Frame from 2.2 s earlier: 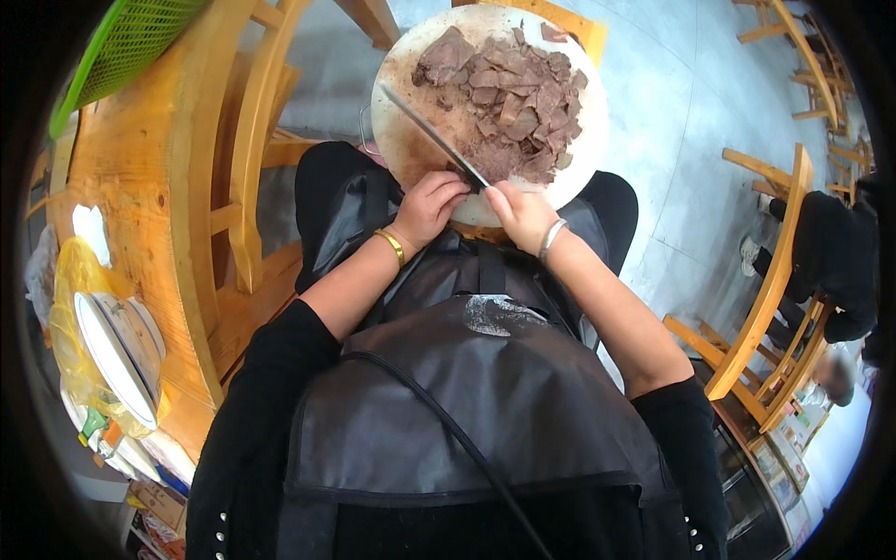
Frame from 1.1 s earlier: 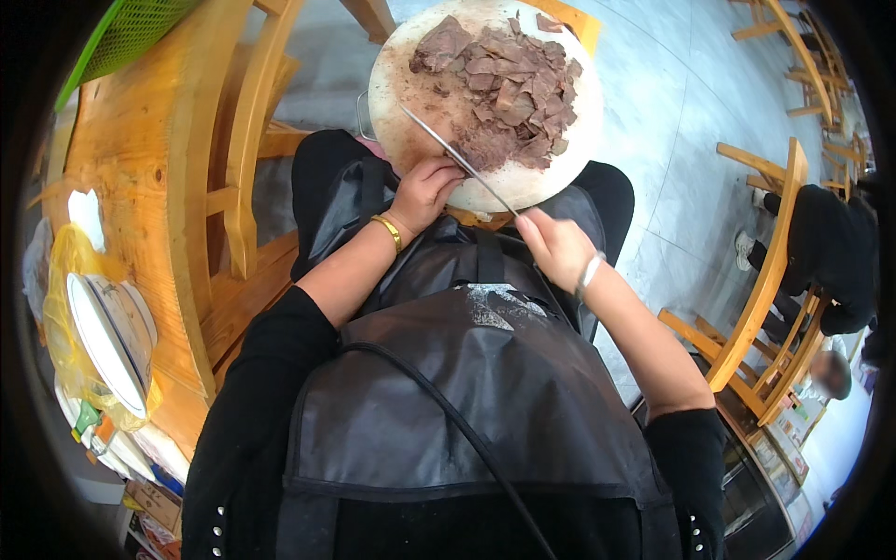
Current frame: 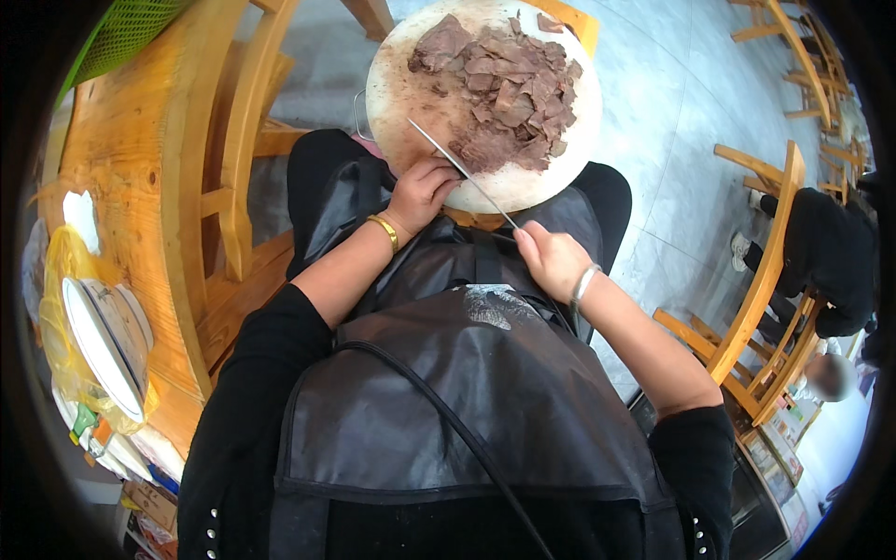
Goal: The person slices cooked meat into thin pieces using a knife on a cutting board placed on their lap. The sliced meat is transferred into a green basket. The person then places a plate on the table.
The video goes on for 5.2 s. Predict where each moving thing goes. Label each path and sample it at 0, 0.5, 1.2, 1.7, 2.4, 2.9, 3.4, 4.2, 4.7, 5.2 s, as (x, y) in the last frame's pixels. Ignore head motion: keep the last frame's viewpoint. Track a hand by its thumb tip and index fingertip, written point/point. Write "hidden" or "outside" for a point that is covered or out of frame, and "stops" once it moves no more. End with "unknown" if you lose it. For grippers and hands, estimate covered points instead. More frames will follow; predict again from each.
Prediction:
steel cleaver: (466, 175) (450, 123) (424, 153) (399, 123) (590, 175) stops
small end piece of cooked meat: (449, 162) (456, 171) (413, 170) (409, 175) hidden hidden hidden hidden hidden hidden
handful of meat slices: (480, 151) (480, 151) (480, 151) (480, 151) (480, 151) (489, 152) (452, 161) (449, 161) (444, 158) (445, 141)
left hand: (455, 182)/(456, 174) (458, 180)/(457, 164) (420, 171)/(418, 164) (418, 175)/(416, 169) (471, 58)/(463, 55) (481, 145)/(485, 131) (442, 129)/(441, 119) (431, 113)/(428, 118) (433, 158)/(431, 149) (456, 123)/(441, 111)
right hand: (514, 232)/(526, 241) (493, 177)/(500, 192) (476, 208)/(489, 220) (439, 180)/(447, 186) (587, 246)/(564, 256) (588, 243)/(564, 248) (587, 243)/(562, 246) stops

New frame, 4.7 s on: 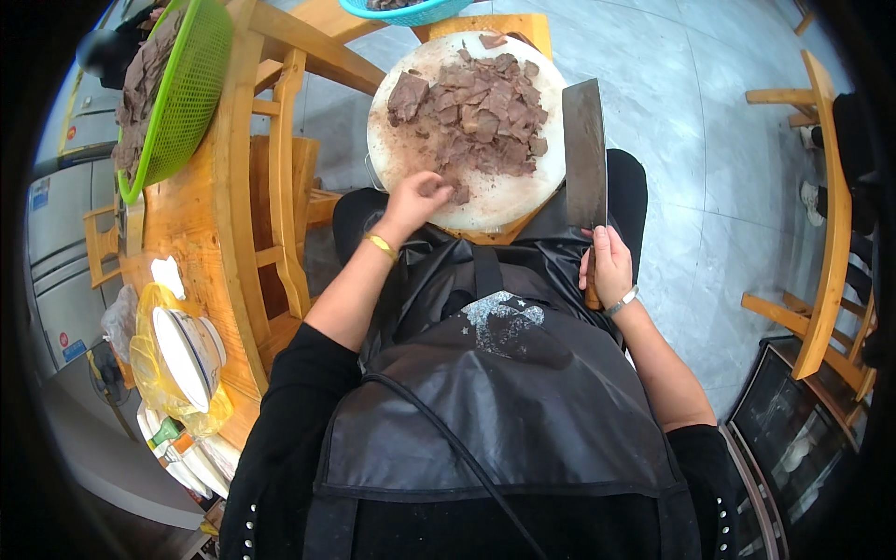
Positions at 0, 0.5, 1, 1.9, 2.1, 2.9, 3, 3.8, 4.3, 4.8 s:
steel cleaver: (585, 158) (584, 158) (586, 157) (590, 158) (590, 158) (591, 160) (592, 159) (589, 156) (476, 204) (476, 180)
handful of meat slices: (451, 189) (448, 174) (446, 186) (448, 192) (448, 200) (230, 78) (127, 95) (142, 116) hidden hidden
left hand: (443, 192)/(441, 185) (454, 156)/(441, 150) (441, 178)/(439, 158) (449, 191)/(445, 182) (450, 206)/(450, 194) (253, 56)/(261, 49) (145, 50)/(151, 46) (133, 115)/(131, 104) (337, 42)/(328, 23) (404, 107)/(389, 95)

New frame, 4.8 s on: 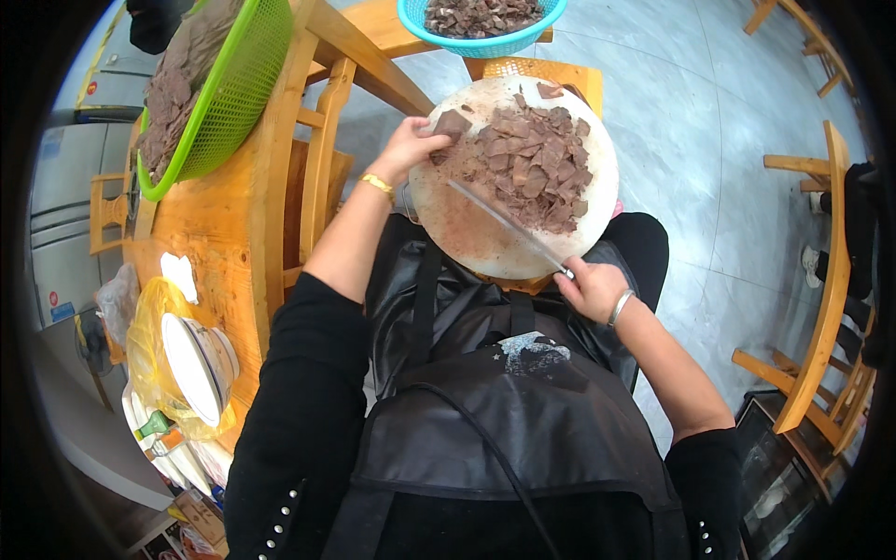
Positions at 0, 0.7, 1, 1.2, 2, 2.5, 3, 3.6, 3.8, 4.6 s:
steel cleaver: (512, 228) (512, 197) (505, 218) (504, 223) (498, 203) (489, 240) (501, 244) (488, 221) (503, 248) (458, 198)
chunk of cooked meat: (448, 132) (453, 233) (470, 234) (477, 235) (483, 232) (474, 243) (477, 246) (482, 234) (477, 242) (484, 231)
left hand: (450, 140)/(434, 123) (434, 211)/(455, 211) (452, 222)/(447, 215) (478, 247)/(479, 231) (485, 250)/(490, 239) (485, 253)/(486, 242) (487, 250)/(487, 241) (487, 248)/(488, 239) (486, 251)/(485, 240) (491, 246)/(491, 237)
right hand: (558, 279)/(569, 273) (545, 252)/(555, 251) (541, 270)/(552, 266) (539, 277)/(547, 265) (548, 256)/(551, 244) (543, 299)/(547, 282) (551, 300)/(563, 299) (537, 272)/(545, 272) (558, 308)/(563, 296) (508, 246)/(521, 246)

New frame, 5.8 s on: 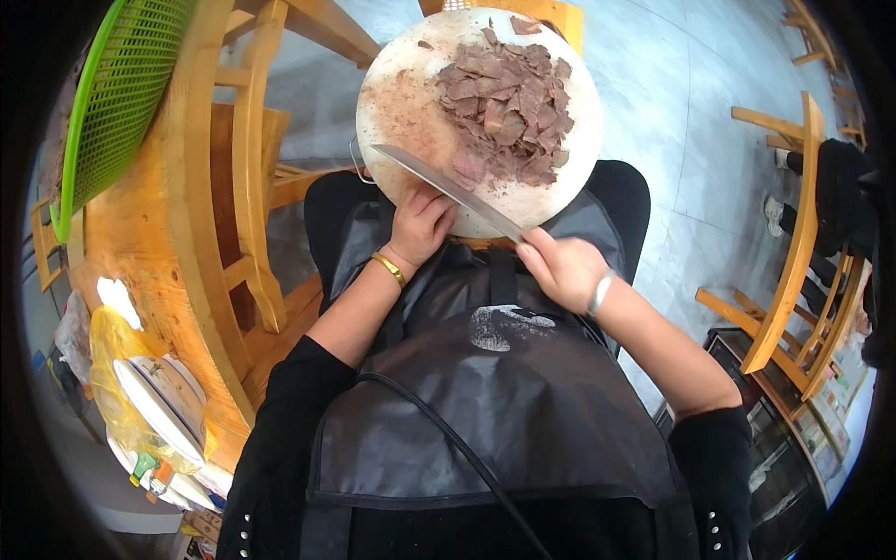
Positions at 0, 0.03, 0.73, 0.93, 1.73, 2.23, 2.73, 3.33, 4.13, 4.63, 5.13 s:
steel cleaver: (452, 192) (461, 198) (491, 223) (449, 187) (463, 201) (451, 197) (431, 171) (476, 218) (482, 222) (435, 169) (467, 213)
right hand: (519, 247)/(529, 246) (529, 257)/(538, 255) (558, 288)/(569, 284) (511, 245)/(526, 244) (524, 257)/(537, 257) (520, 256)/(532, 256) (489, 220)/(501, 222) (531, 275)/(546, 274) (541, 286)/(555, 283) (494, 222)/(505, 225) (523, 271)/(537, 270)

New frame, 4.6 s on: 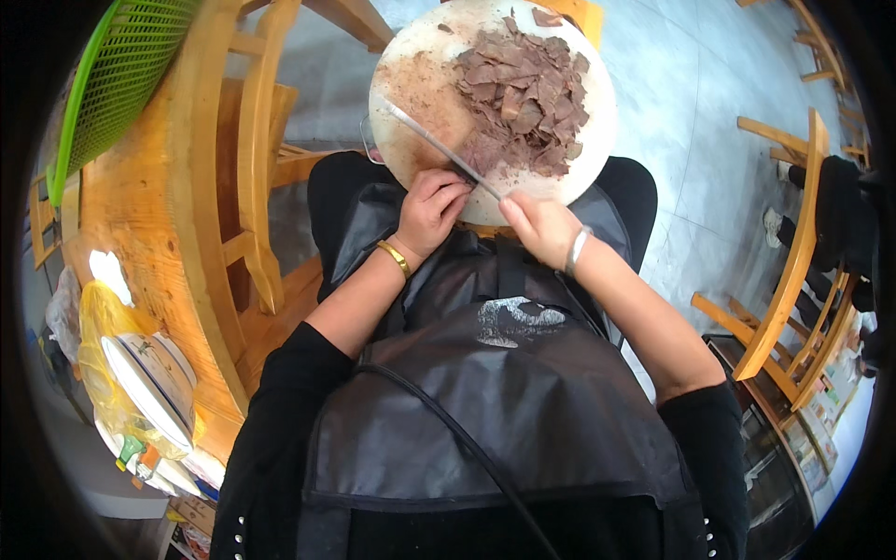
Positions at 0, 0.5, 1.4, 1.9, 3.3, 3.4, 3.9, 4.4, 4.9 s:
steel cleaver: (447, 153) (477, 199) (451, 178) (446, 142) (472, 200) (489, 213) (423, 135) (492, 216) (436, 150)
chunk of cooked meat: (458, 182) (449, 192) (450, 189) (456, 177) (446, 199) (447, 202) (457, 185) (448, 202) (455, 185)
right hand: (504, 209)/(514, 213) (532, 260)/(545, 260) (507, 241)/(522, 243) (503, 197)/(512, 204) (536, 260)/(551, 259) (550, 274)/(565, 273) (477, 189)/(491, 194) (550, 273)/(565, 275) (499, 208)/(511, 216)

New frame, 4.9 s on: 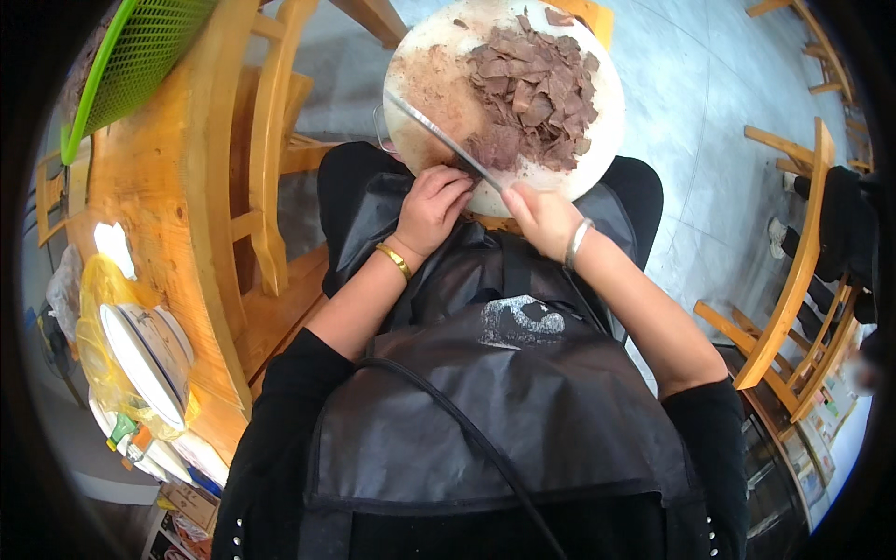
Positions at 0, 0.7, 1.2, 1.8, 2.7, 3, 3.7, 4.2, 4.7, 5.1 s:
steel cleaver: (447, 141) (422, 138) (501, 210) (459, 177) (464, 187) (480, 200) (494, 212) (433, 143) (442, 172) (455, 184)
chunk of cooked meat: (463, 178) (462, 183) (454, 195) (457, 187) (451, 193) (451, 200) (450, 201) (458, 181) (452, 197) (450, 196)
right hand: (506, 200)/(518, 210) (482, 186)/(495, 192) (555, 271)/(570, 274) (518, 226)/(531, 231) (524, 241)/(538, 244) (532, 251)/(547, 254) (547, 269)/(564, 273) (494, 199)/(508, 206) (499, 225)/(516, 227) (516, 237)/(532, 238)

